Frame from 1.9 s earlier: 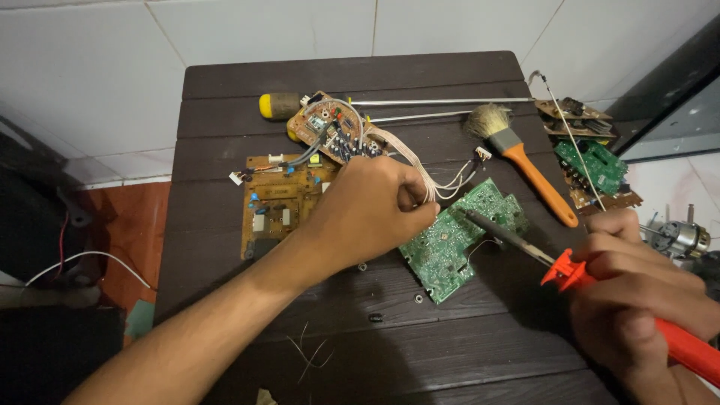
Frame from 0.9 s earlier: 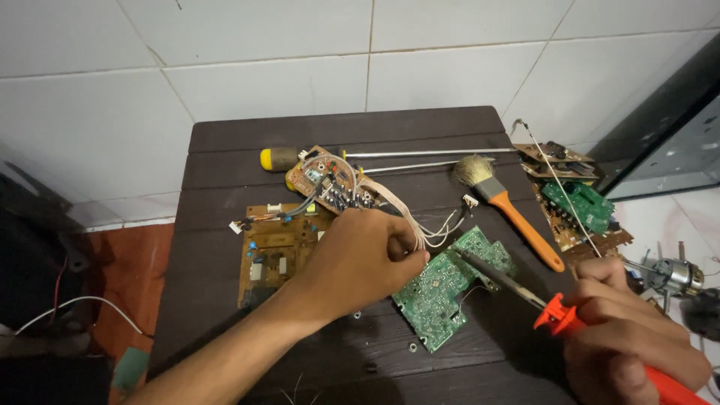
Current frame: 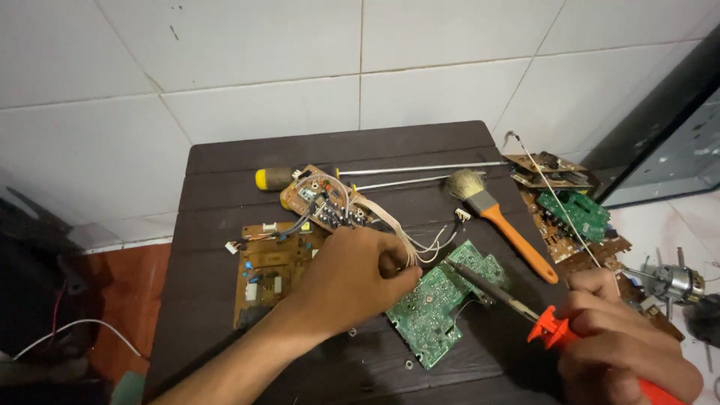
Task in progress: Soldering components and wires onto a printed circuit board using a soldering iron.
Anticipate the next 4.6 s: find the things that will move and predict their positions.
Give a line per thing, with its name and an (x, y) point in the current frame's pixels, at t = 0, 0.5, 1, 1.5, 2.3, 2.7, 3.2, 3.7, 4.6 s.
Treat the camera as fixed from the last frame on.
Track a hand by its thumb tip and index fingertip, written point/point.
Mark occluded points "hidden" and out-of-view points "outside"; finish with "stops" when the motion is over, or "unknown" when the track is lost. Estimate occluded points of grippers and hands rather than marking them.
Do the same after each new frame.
orange-handled soldering iron: (551, 330) (552, 330) (556, 327) (584, 330) (573, 319) (567, 315) (585, 320) (590, 324) (563, 351)
white ribbon wire bundle: (412, 252) (412, 254) (411, 251) (427, 267) (420, 265) (419, 258) (416, 257) (422, 259) (416, 279)
left hand: (421, 270)/(408, 286) (419, 269)/(400, 291) (418, 269)/(396, 292) (434, 254)/(418, 245) (417, 255)/(430, 250) (431, 270)/(432, 256) (447, 261)/(435, 250) (435, 250)/(434, 248) (426, 266)/(421, 268)
right hand: (619, 372)/(568, 376) (621, 378)/(569, 371) (620, 369)/(560, 366) (642, 381)/(576, 364) (621, 365)/(563, 351) (614, 364)/(560, 348) (643, 369)/(575, 355) (656, 375)/(578, 356) outside/(565, 389)

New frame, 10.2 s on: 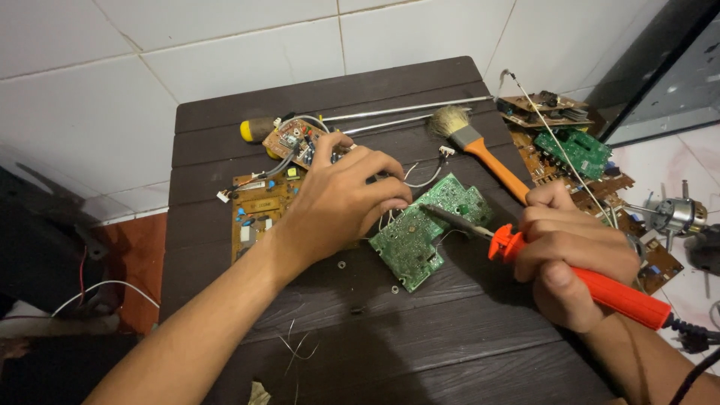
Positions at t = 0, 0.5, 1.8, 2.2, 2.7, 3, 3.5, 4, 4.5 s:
right hand: (550, 267)/(520, 279) (554, 264)/(520, 279) (550, 265)/(521, 276) (549, 261)/(521, 279) (557, 262)/(528, 277) (558, 260)/(526, 273) (558, 263)/(525, 276) (556, 264)/(525, 278) (569, 259)/(528, 269)

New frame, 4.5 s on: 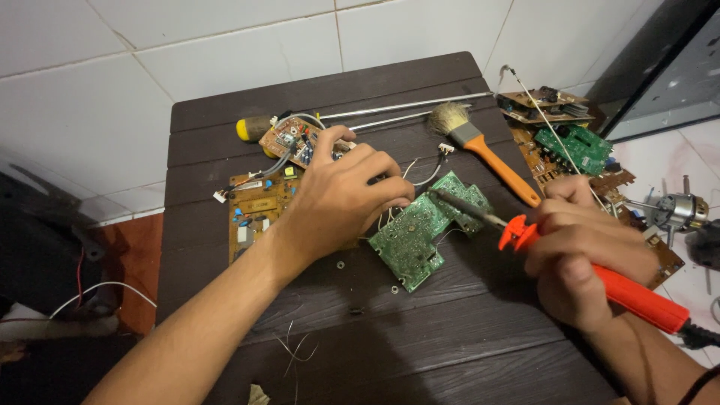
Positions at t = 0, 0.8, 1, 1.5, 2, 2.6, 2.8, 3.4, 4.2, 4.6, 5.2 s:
orange-handled soldering iron: (519, 234) (537, 218) (537, 216) (536, 213) (542, 215) (546, 215) (539, 220) (524, 230) (534, 229) stops
white ribbon wire bundle: (390, 211) (392, 211) (391, 211) (391, 210) (396, 204) (395, 184) (396, 188) (405, 202) (410, 201) stops
left hand: (405, 184)/(401, 195) (406, 181)/(404, 193) (404, 180)/(404, 192) (403, 183)/(404, 195) (417, 184)/(416, 172) (415, 180)/(420, 175) (415, 183)/(423, 185) (418, 188)/(423, 184) stops
right hand: (573, 259)/(530, 269) (598, 243)/(548, 259) (600, 236)/(549, 257) (602, 239)/(549, 257) (601, 241)/(549, 254) (607, 242)/(550, 253) (604, 241)/(547, 257) (583, 246)/(540, 264) (603, 249)/(550, 264) (599, 244)/(551, 262) (593, 246)/(549, 267)

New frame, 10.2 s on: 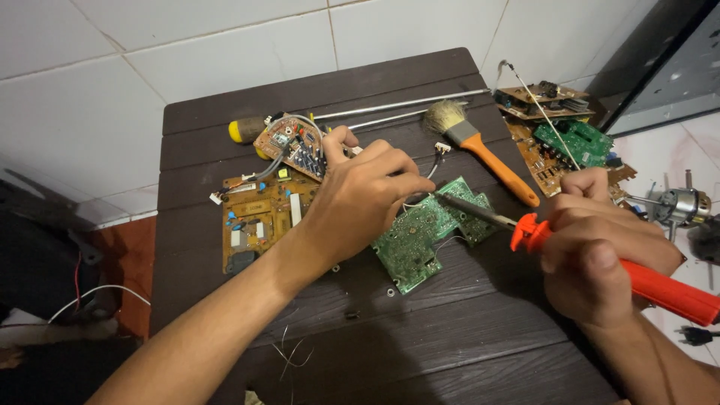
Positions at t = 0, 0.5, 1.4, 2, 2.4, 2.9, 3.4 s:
orange-handled soldering iron: (531, 234) (531, 234) (574, 208) (600, 184) (590, 185) (584, 187) (582, 187)
right hand: (596, 244)/(555, 270) (599, 245)/(556, 268) (657, 236)/(598, 246) (665, 227)/(611, 226) (661, 225)/(604, 228) (664, 229)/(601, 226) (659, 226)/(596, 228)

